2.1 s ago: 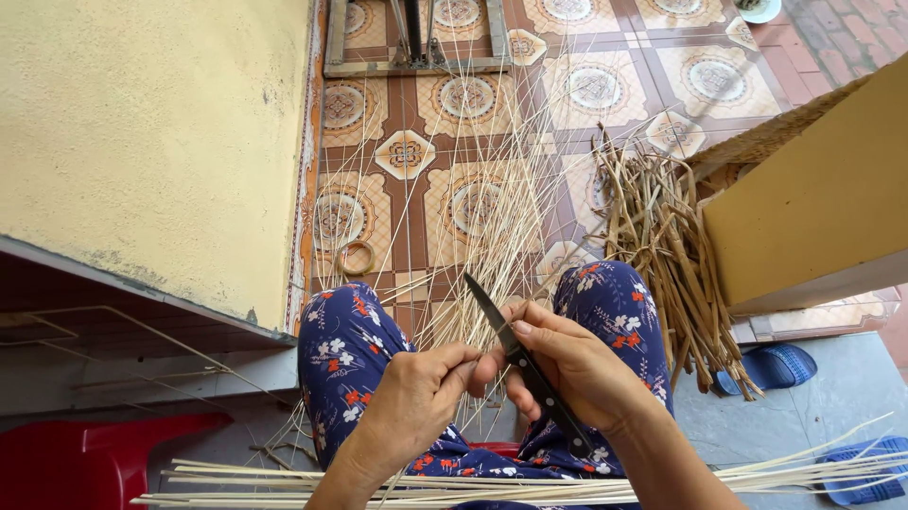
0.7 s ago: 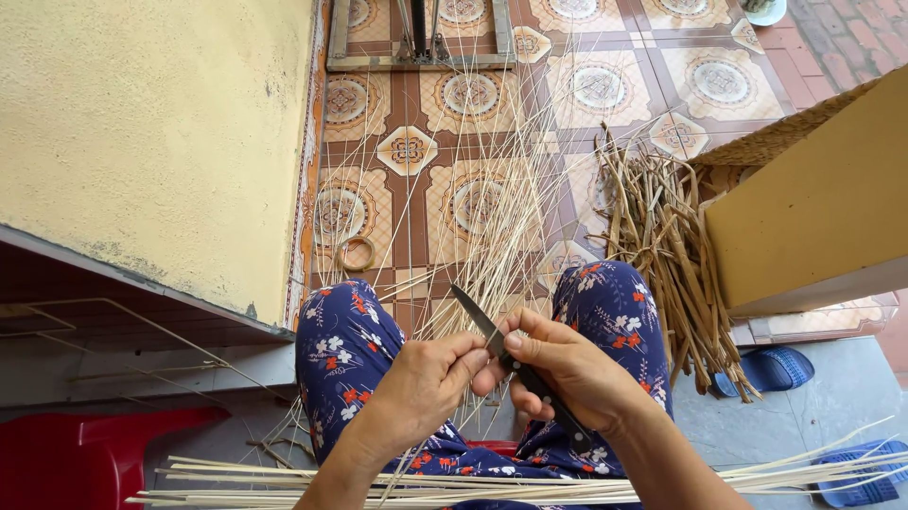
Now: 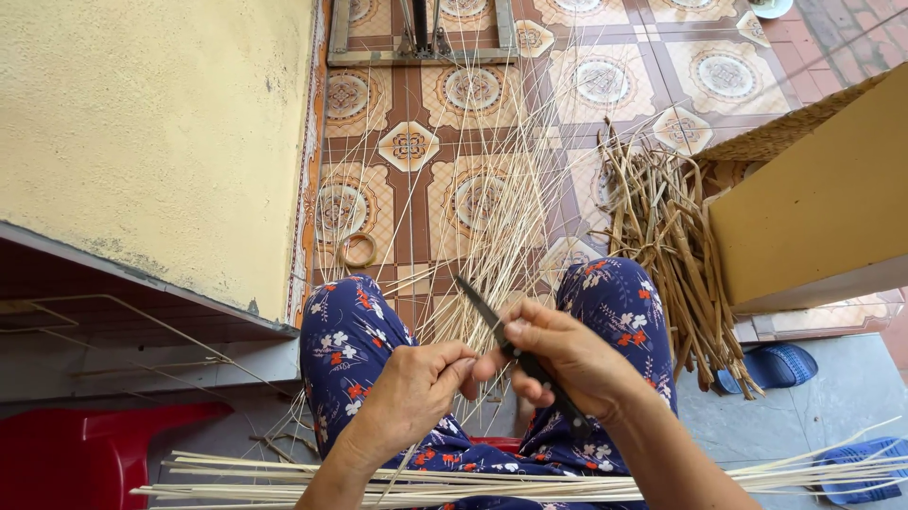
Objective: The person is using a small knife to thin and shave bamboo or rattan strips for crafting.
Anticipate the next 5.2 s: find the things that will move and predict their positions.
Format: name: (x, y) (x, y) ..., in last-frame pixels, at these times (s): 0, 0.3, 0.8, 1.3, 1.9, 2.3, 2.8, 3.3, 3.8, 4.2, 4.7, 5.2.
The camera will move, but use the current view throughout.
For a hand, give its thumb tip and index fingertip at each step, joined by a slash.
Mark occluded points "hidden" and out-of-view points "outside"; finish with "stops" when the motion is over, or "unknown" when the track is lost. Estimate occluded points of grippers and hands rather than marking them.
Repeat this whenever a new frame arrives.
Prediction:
black-handled knife: (521, 353) (522, 354) (513, 359) (507, 358) (507, 350) (539, 273) (461, 365) (533, 291) (611, 321) (553, 330) (474, 385) (582, 246)
thin pale rattan strip: (475, 357) (468, 362) (475, 348) (470, 345) (470, 336) (390, 325) (432, 237) (466, 373) (441, 372) (426, 315) (461, 257) (570, 246)
left hand: (472, 360)/(479, 371) (471, 363)/(483, 366) (473, 349)/(476, 368) (470, 347)/(471, 362) (469, 339)/(475, 345) (399, 285)/(413, 284) (439, 216)/(441, 215) (481, 346)/(497, 346) (477, 325)/(458, 293) (428, 317)/(445, 308) (460, 209)/(473, 195) (443, 371)/(460, 369)
right hand: (513, 323)/(505, 328) (512, 324)/(505, 330) (505, 329)/(497, 332) (502, 326)/(495, 332) (503, 316)/(497, 323) (537, 265)/(533, 269) (441, 347)/(437, 354) (523, 256)/(506, 261) (577, 315)/(567, 308) (534, 304)/(527, 293) (453, 368)/(441, 366) (560, 227)/(557, 233)

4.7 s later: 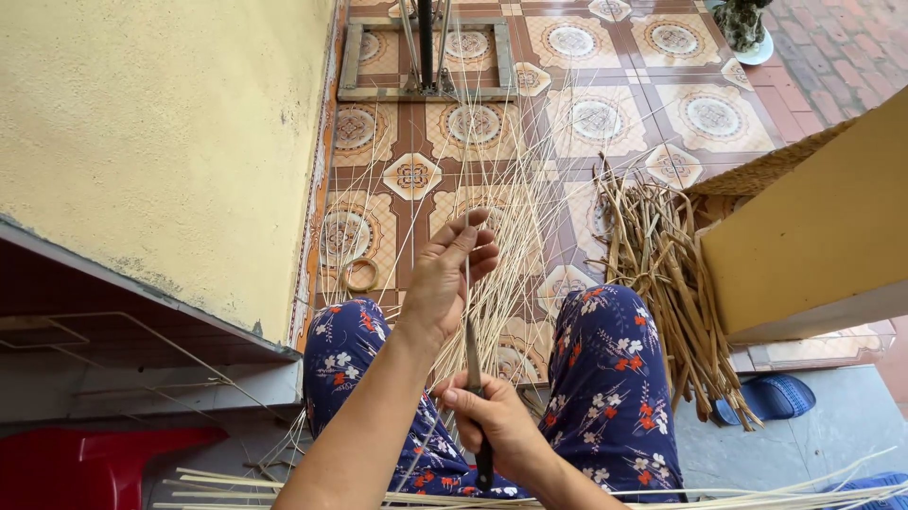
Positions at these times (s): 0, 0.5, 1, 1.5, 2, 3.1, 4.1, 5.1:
black-handled knife: (478, 401) (581, 269) (485, 391) (508, 370) (641, 334) (541, 292) (649, 348) (676, 360)
thin pale rattan strip: (467, 276) (570, 269) (465, 333) (500, 339) hidden hidden hidden hidden
thin pale rattan strip: hidden hidden hidden hidden hidden hidden (521, 492) (482, 415)
left hand: (467, 230)/(480, 218) (446, 388)/(463, 387) (469, 323)/(478, 315) (480, 493)/(484, 483) (461, 361)/(467, 367) (491, 503)/(492, 492) (511, 499)/(513, 491) (511, 390)/(518, 389)
right hand: (458, 383)/(446, 382) (560, 250)/(557, 256) (465, 363)/(454, 368) (492, 343)/(493, 337) (601, 321)/(584, 307) (526, 261)/(522, 266) (637, 324)/(616, 311) (654, 341)/(636, 324)

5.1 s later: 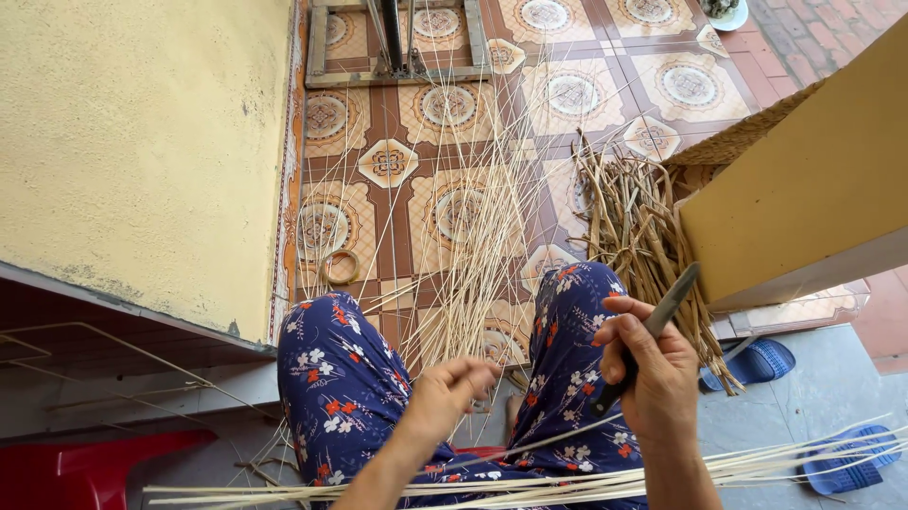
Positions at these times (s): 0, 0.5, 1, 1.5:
black-handled knife: (645, 337) (478, 389) (531, 310) (491, 371)
thin pale rattan strip: (461, 404) (440, 264) (463, 370) (421, 318)
left hand: (489, 377)/(496, 375) (436, 231)/(446, 222) (475, 371)/(484, 364) (416, 289)/(423, 275)
right hand: (624, 320)/(606, 304) (450, 370)/(452, 360) (512, 281)/(507, 286) (478, 336)/(453, 348)

